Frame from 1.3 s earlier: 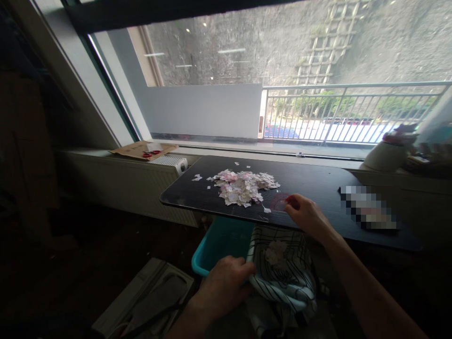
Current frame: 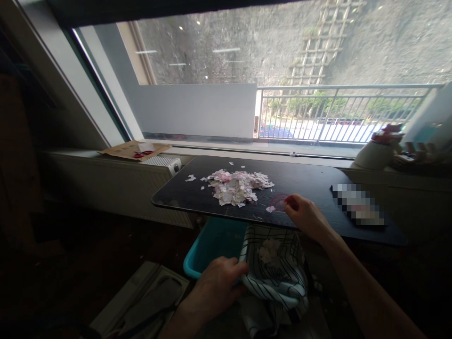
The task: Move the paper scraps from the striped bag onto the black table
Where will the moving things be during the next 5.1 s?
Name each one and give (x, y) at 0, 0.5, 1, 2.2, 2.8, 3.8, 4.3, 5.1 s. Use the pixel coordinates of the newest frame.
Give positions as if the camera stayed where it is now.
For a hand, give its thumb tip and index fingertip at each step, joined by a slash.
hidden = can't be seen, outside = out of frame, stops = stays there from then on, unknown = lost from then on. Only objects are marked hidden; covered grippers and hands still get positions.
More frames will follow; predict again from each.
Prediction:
pink transparent protractor: (280, 202) (286, 207) (289, 213) (291, 214) (266, 208) (266, 205) (265, 205) (260, 213)
teal plastic bin: (220, 249) (220, 248) (217, 246) (218, 243) (239, 241) (235, 239) stops
striped cloth bag: (274, 266) (274, 266) (270, 261) (273, 262) (300, 270) (296, 267) (298, 266) (294, 266)
small white paper scrap: (270, 208) (275, 212) (275, 221) (278, 228) hidden hidden hidden hidden
left hand: (240, 285)/(245, 279) (241, 285)/(246, 279) (235, 280)/(243, 272) (244, 279)/(247, 273) (268, 286)/(268, 276) (264, 282)/(265, 270) stops
right hand: (285, 206)/(283, 205) (296, 209)/(294, 209) (296, 216)/(293, 214) (299, 217)/(296, 217) (274, 207)/(271, 206) (272, 206)/(270, 204) (272, 207)/(270, 204) (269, 215)/(267, 214)

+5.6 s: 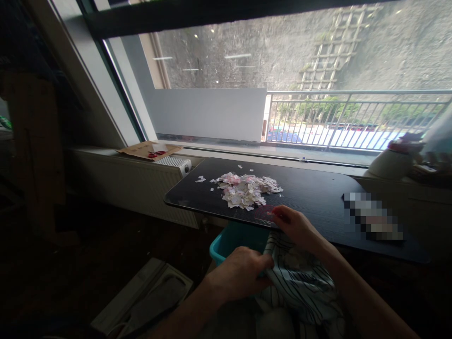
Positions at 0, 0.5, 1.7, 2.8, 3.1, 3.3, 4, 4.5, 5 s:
pink transparent protractor: (266, 215) (271, 203) (269, 206) (256, 208) (262, 210) (274, 209) (263, 217) (252, 212) (271, 204)
striped cloth bag: (300, 273) (294, 273) (296, 274) (294, 273) (295, 274) (295, 274) (295, 274) (290, 274) (291, 271)
left hand: (269, 288)/(269, 275) (264, 287)/(265, 278) (262, 289)/(267, 277) (262, 291)/(267, 279) (261, 290)/(267, 277) (262, 293)/(267, 278) (263, 290)/(266, 277) (260, 288)/(264, 275) (259, 286)/(264, 275)
right hand: (273, 220)/(271, 218) (277, 208)/(275, 206) (276, 209)/(274, 208) (263, 212)/(261, 212) (270, 212)/(268, 213) (280, 213)/(279, 211) (270, 220)/(268, 219) (259, 216)/(257, 215) (275, 209)/(274, 207)

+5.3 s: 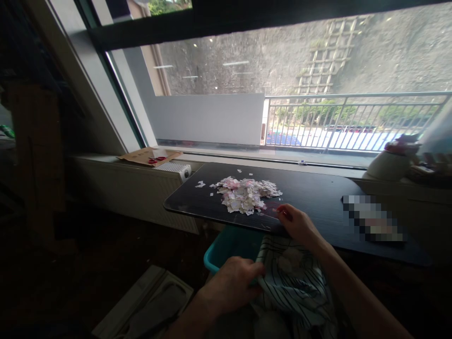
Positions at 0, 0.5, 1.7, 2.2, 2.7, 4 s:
pink transparent protractor: (270, 211) (266, 213) (264, 212) (273, 206) (277, 204) (284, 207)
teal plastic bin: (234, 248) (234, 247) (225, 254) stops
striped cloth bag: (292, 276) (293, 276) (282, 278) stops
left hand: (260, 291)/(263, 282) (260, 291)/(264, 280) (248, 288)/(253, 283) (240, 296)/(247, 284) (242, 293)/(249, 284) (241, 291)/(249, 282)
right hand: (277, 214)/(276, 213) (273, 217)/(272, 216) (269, 215)/(269, 213) (277, 205)/(277, 207) (284, 206)/(282, 207) (290, 207)/(289, 202)

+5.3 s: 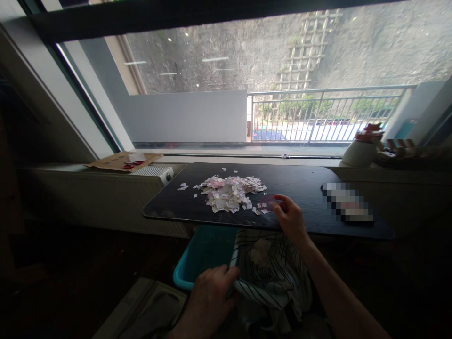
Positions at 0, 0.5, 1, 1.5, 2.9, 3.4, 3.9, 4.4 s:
pink transparent protractor: (268, 203) (269, 207) (277, 216) (281, 223) (277, 213) (274, 221) (278, 210) (276, 218)
teal plastic bin: (208, 256) (206, 251) (207, 250) stops
small white paper scrap: (264, 211) (264, 212) (264, 211) (268, 225) hidden hidden hidden hidden
small white paper scrap: hidden (252, 218) (252, 218) (252, 218) (258, 221) (260, 229) hidden hidden
small white paper scrap: hidden (264, 206) (264, 206) (264, 206) (264, 206) (264, 206) (266, 219) (267, 228)
left hand: (229, 291)/(237, 281) (232, 280)/(237, 272) (233, 279)/(239, 272) (235, 278)/(239, 273) (238, 272)/(237, 268) stops
right hand: (274, 204)/(273, 198) (273, 205)/(272, 200) (282, 211)/(280, 206) (287, 221)/(285, 216) (282, 214)/(281, 207) (279, 219)/(277, 215) (281, 206)/(279, 203) (280, 214)/(277, 211)

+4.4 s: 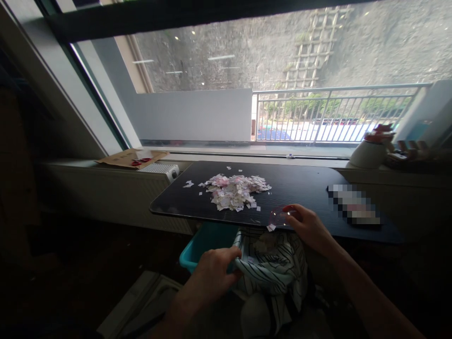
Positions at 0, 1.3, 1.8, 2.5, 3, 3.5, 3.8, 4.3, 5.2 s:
pink transparent protractor: (281, 218) (276, 206) (276, 207) (273, 218) (273, 214) (263, 221) (267, 220) (263, 204) (283, 210)
teal plastic bin: (212, 243) (222, 251) (229, 254) (238, 257) (242, 249) (238, 251) (222, 268) (214, 269) (206, 261)
striped cloth bag: (269, 265) (278, 266) (280, 265) (284, 263) (288, 262) (290, 272) (281, 272) (273, 270) (266, 270)
left hand: (241, 270)/(242, 267) (246, 287)/(249, 277) unknown
right hand: (285, 214)/(282, 211) (283, 210)/(282, 206) (284, 205)/(284, 204) (280, 219)/(276, 218) (282, 223)/(279, 219) (277, 227)/(273, 226) (279, 226)/(276, 225) (268, 205)/(268, 206) (289, 213)/(287, 216)

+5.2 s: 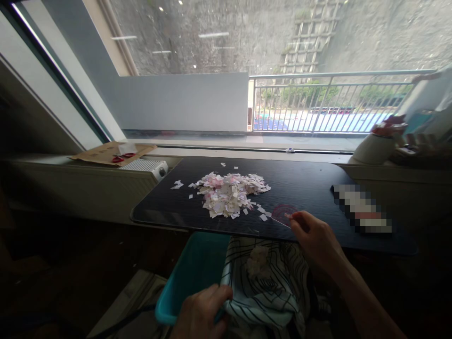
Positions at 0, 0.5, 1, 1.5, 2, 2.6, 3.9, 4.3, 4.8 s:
pink transparent protractor: (284, 216) (283, 216) (287, 221) (292, 216) (296, 229) (267, 224) (275, 210) (276, 208) (285, 220)
teal plastic bin: (198, 275) (198, 273) (198, 273) (211, 263) (214, 263) (232, 258) (228, 257) (214, 259) (210, 259)
striped cloth bag: (265, 282) (264, 282) (265, 280) (276, 278) (279, 281) (294, 285) (291, 280) (277, 277) (273, 275)
small white paper scrap: (268, 214) (271, 217) (273, 221) (277, 225) hidden hidden hidden hidden hidden
small white paper scrap: (261, 209) (261, 209) (261, 209) (261, 209) (261, 209) (261, 209) (262, 209) (267, 218) (271, 225)
left hand: (217, 315)/(232, 302) (218, 313)/(233, 302) (220, 313)/(234, 301) (236, 297)/(247, 290) (241, 296)/(251, 289) (265, 293)/(268, 287) (260, 289)/(262, 285) (242, 290)/(249, 284) (239, 288)/(246, 281)
right hand: (291, 220)/(289, 221) (291, 223)/(289, 224) (295, 225)/(294, 226) (299, 224)/(298, 226) (308, 239)/(304, 239) (280, 229)/(275, 231) (283, 219)/(279, 220) (285, 214)/(281, 214) (294, 229)/(292, 228)

